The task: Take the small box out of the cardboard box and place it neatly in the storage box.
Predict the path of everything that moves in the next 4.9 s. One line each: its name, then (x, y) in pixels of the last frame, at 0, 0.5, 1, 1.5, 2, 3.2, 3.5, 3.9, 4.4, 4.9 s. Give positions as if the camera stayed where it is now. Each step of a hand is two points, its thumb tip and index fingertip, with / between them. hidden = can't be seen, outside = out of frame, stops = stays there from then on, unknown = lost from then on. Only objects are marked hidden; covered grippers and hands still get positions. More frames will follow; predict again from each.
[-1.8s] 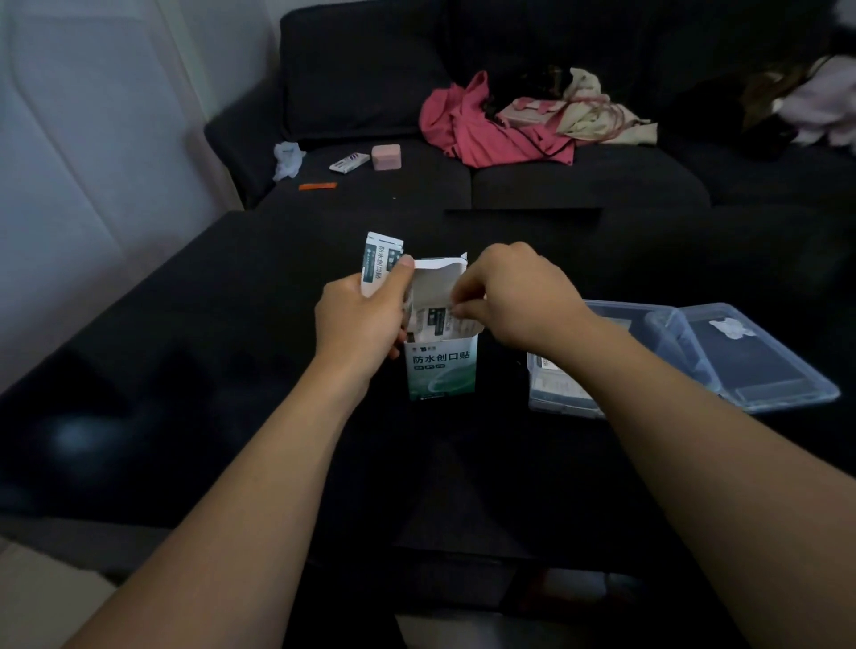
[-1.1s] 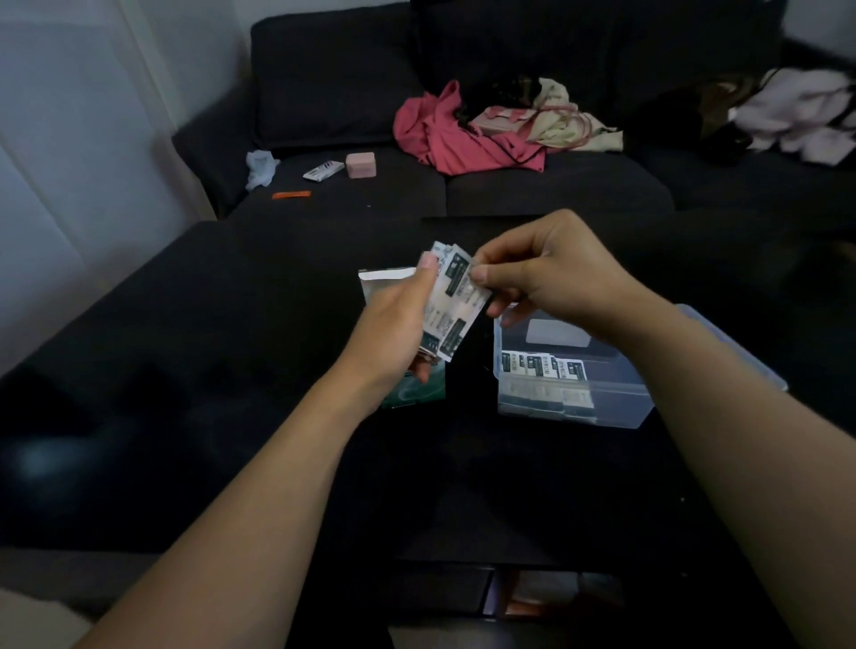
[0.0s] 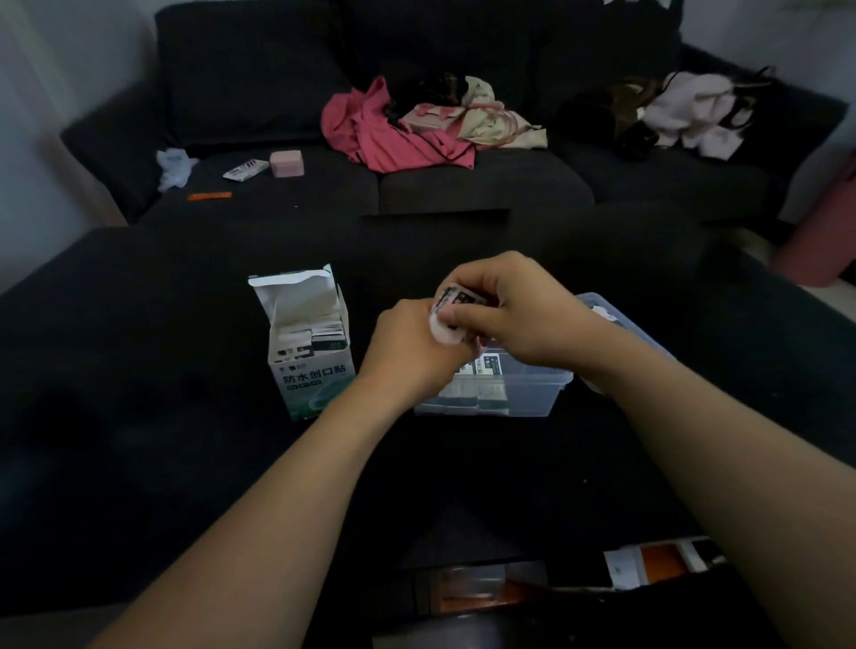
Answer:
green and white cardboard bandage box: (313, 368) (313, 368) (313, 368) (313, 368) (313, 368) (292, 373) (266, 381) stops
stack of wrapped bandages: (453, 316) (506, 344) (494, 367) (490, 372) stops
stack of wrapped bandages: hidden hidden hidden hidden hidden (299, 325) (313, 294) (350, 302) (283, 308) (225, 323)
single wrapped bandage: hidden hidden hidden hidden hidden hidden hidden (293, 432) (293, 432) (290, 455)
left hand: (482, 338)/(470, 332) (444, 361)/(446, 335) (437, 358)/(442, 336) (439, 356)/(442, 331) (377, 300)/(385, 291) (250, 283)/(273, 337) (287, 268)/(274, 261) (341, 282)/(346, 306) (279, 297)/(286, 297) (223, 313)/(229, 306)
right hand: (442, 314)/(436, 315) (496, 337)/(499, 343) (489, 363)/(487, 360) (491, 373)/(481, 359) (477, 334)/(473, 307) (296, 305)/(302, 311) (325, 257)/(325, 260) (364, 274)/(362, 276) (332, 275)/(342, 323) (316, 461)/(340, 454)

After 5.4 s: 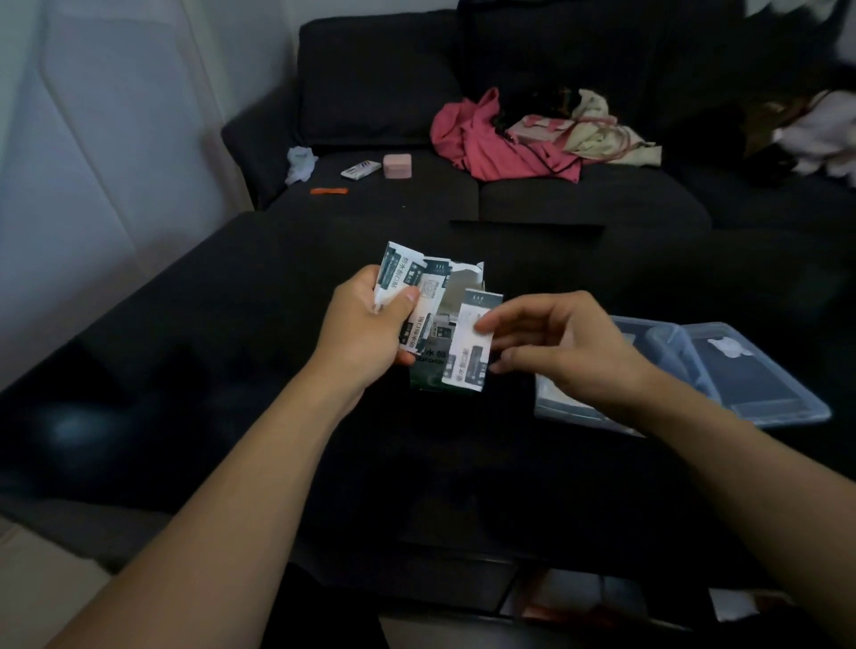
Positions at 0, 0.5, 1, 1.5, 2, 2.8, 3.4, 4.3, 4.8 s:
stack of wrapped bandages: (411, 293) (496, 294) (531, 281) (533, 279) (567, 298) (640, 319) (678, 367) (658, 390) (654, 393)
single wrapped bandage: (472, 340) (539, 301) (567, 297) (555, 290) hidden hidden hidden hidden hidden
left hand: (410, 288)/(418, 281) (502, 295)/(510, 283) (526, 275)/(545, 283) (519, 267)/(531, 257) (576, 287)/(570, 283) (635, 353)/(619, 314) (603, 417)/(595, 360) (591, 417)/(581, 377) (595, 416)/(585, 375)
right hand: (497, 359)/(481, 338) (537, 312)/(547, 264) (563, 301)/(566, 290) (546, 314)/(541, 321) (587, 296)/(586, 282) (607, 328)/(611, 332) (650, 372)/(655, 364) (681, 396)/(631, 350) (669, 398)/(632, 360)

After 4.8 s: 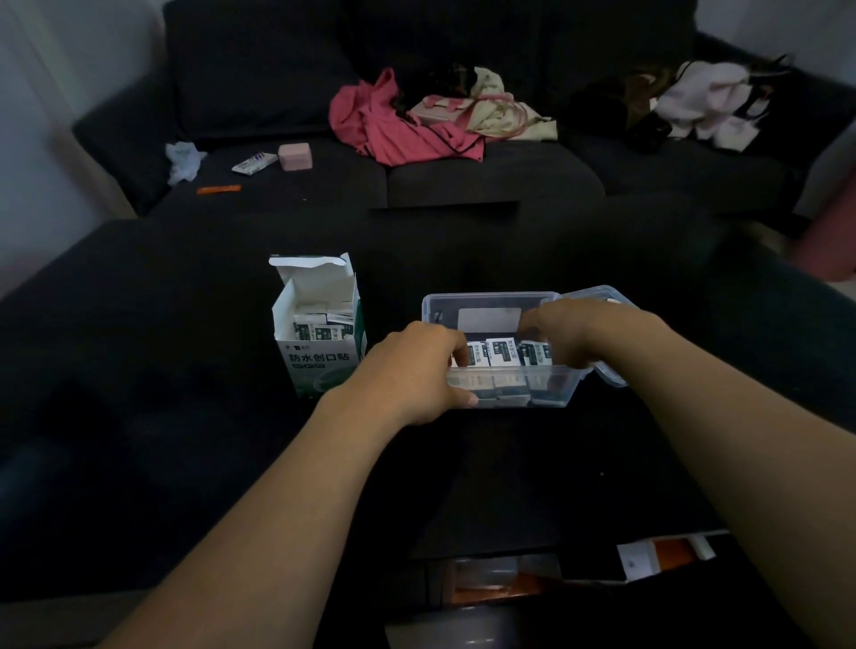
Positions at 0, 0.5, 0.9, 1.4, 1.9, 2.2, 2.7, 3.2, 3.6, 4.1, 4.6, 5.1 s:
stack of wrapped bandages: hidden hidden hidden hidden hidden (293, 337) (318, 293) (387, 318) (432, 317) (455, 309) (458, 301) (552, 311)
left hand: (479, 399)/(470, 359) (424, 302)/(413, 278) (288, 320)/(271, 314) (288, 320)/(284, 281) (277, 315)/(274, 282) (274, 311)/(273, 290) (314, 253)/(324, 260) (394, 278)/(417, 291) (447, 293)/(468, 294) (485, 311)/(483, 297) (484, 313)/(472, 302) (501, 356)/(476, 304)
right hand: (556, 367)/(523, 334) (493, 275)/(485, 265) (339, 315)/(323, 306) (327, 329)/(308, 321) (316, 343)/(310, 339) (307, 336)/(306, 329) (354, 265)/(350, 268) (403, 288)/(401, 268) (445, 275)/(438, 266) (468, 285)/(455, 270) (467, 290)/(454, 263) (567, 282)/(555, 277)

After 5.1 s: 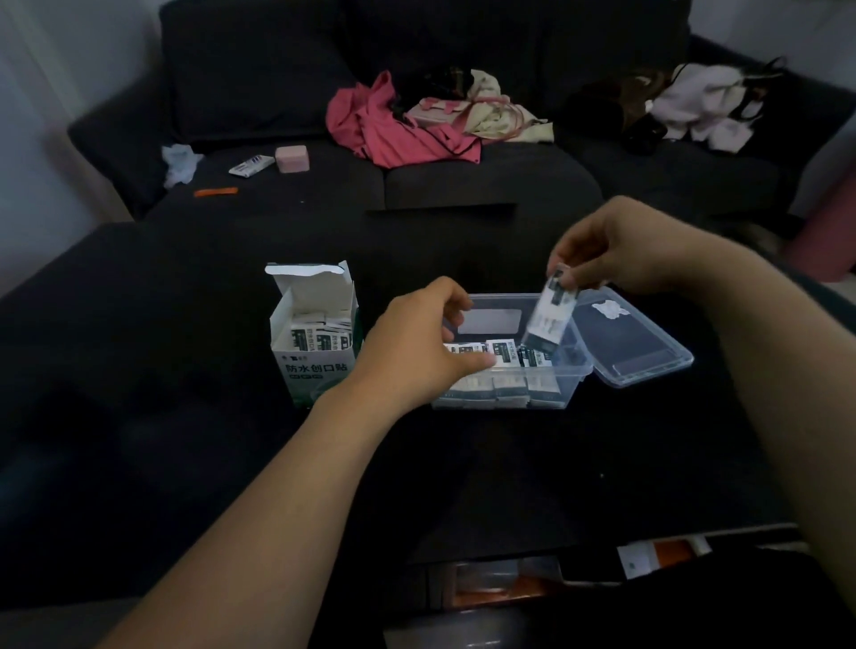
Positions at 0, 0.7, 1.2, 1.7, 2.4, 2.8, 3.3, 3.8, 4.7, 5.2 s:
stack of wrapped bandages: (551, 313) (542, 364) stops
stack of wrapped bandages: hidden hidden hidden hidden hidden (273, 335) (280, 312) (288, 276) (444, 284) (441, 276)
left hand: (501, 358)/(475, 307) (486, 387)/(478, 335) (464, 325)/(456, 304) (291, 328)/(265, 311) (283, 336)/(282, 336) (286, 332)/(282, 334) (295, 332)/(275, 314) (330, 280)/(338, 275) (461, 326)/(463, 318) (443, 313)/(448, 317)
right hand: (565, 284)/(554, 279) (539, 352)/(520, 338) (536, 298)/(513, 288) (328, 329)/(316, 316) (312, 340)/(302, 335) (315, 337)/(315, 333) (321, 285)/(321, 283) (342, 243)/(349, 243) (412, 277)/(424, 266) (406, 263)/(416, 232)

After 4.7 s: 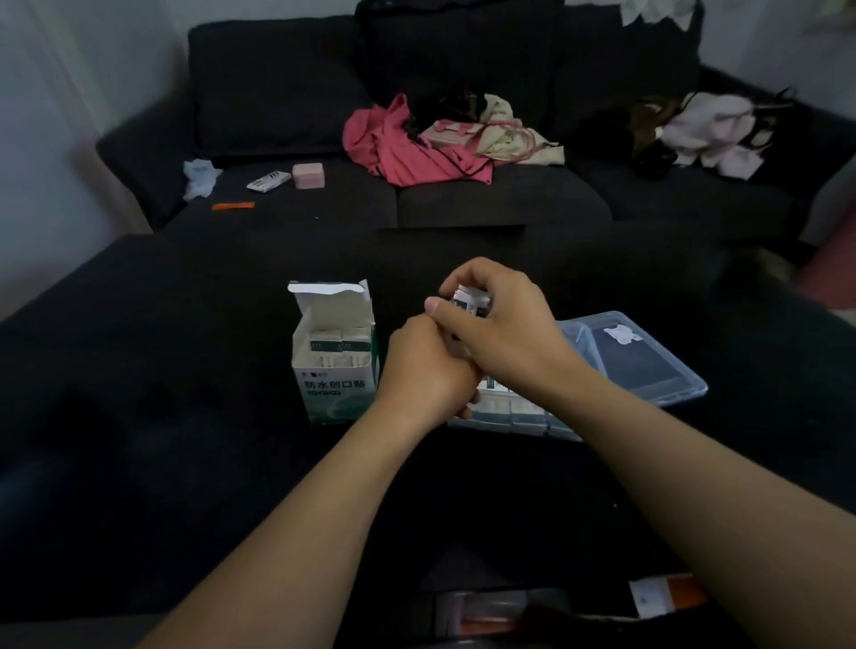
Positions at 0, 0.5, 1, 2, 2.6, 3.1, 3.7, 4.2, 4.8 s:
stack of wrapped bandages: (465, 310) (461, 303) (456, 323) (468, 316) (466, 369) (464, 381) (466, 382) (458, 388) (458, 388)
left hand: (477, 350)/(479, 341) (459, 335)/(465, 339) (480, 343)/(453, 319) (505, 357)/(451, 298) (454, 371)/(449, 337) (458, 373)/(454, 342) (461, 370)/(449, 333) (409, 307)/(412, 294) (304, 351)/(297, 340)
right hand: (431, 300)/(442, 290) (426, 287)/(436, 256) (452, 300)/(441, 298) (476, 304)/(462, 313) (466, 361)/(464, 369) (461, 383)/(468, 373) (459, 378)/(471, 361) (444, 274)/(452, 281) (348, 343)/(341, 328)

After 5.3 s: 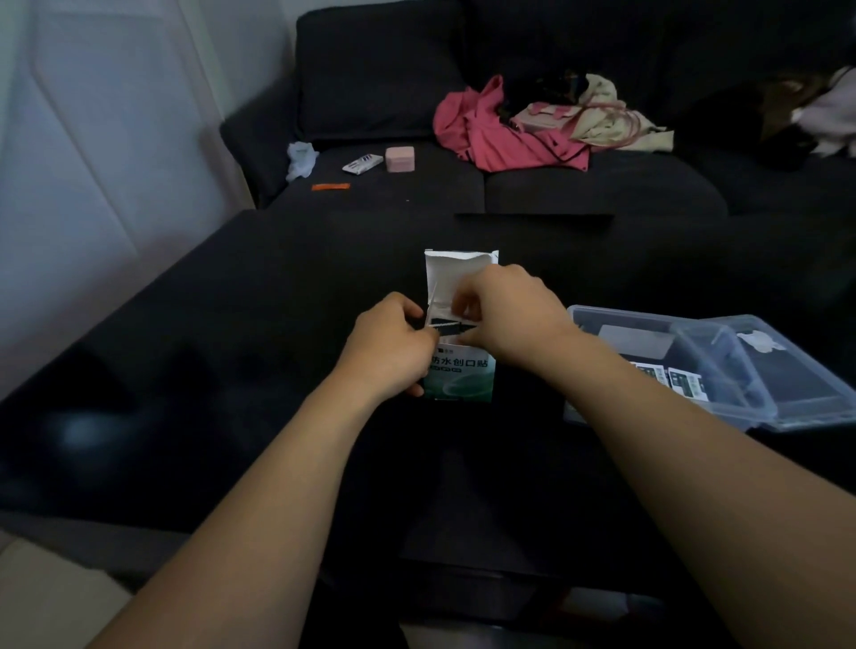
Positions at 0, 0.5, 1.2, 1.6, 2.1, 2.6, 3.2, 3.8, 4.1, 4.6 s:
green and white cardboard bandage box: (460, 357) (458, 356) (459, 359) (460, 359) (460, 361) (471, 366) (481, 351) stops
stack of wrapped bandages: hidden hidden hidden hidden (444, 331) (474, 312) (501, 224) (526, 243) (569, 259) (588, 279)
left hand: (433, 326)/(425, 313) (433, 327)/(425, 316) (437, 329)/(427, 315) (437, 327)/(429, 313) (435, 317)/(428, 316) (442, 259)/(442, 316) (490, 247)/(465, 246) (522, 227)/(551, 234) (563, 226)/(615, 248) (618, 257)/(634, 291)
right hand: (452, 337)/(454, 309) (452, 330)/(445, 317) (450, 336)/(447, 322) (455, 333)/(450, 328) (448, 335)/(439, 322) (468, 285)/(456, 280) (535, 214)/(534, 207) (546, 273)/(533, 274) (628, 278)/(614, 276) (646, 306)/(646, 331)

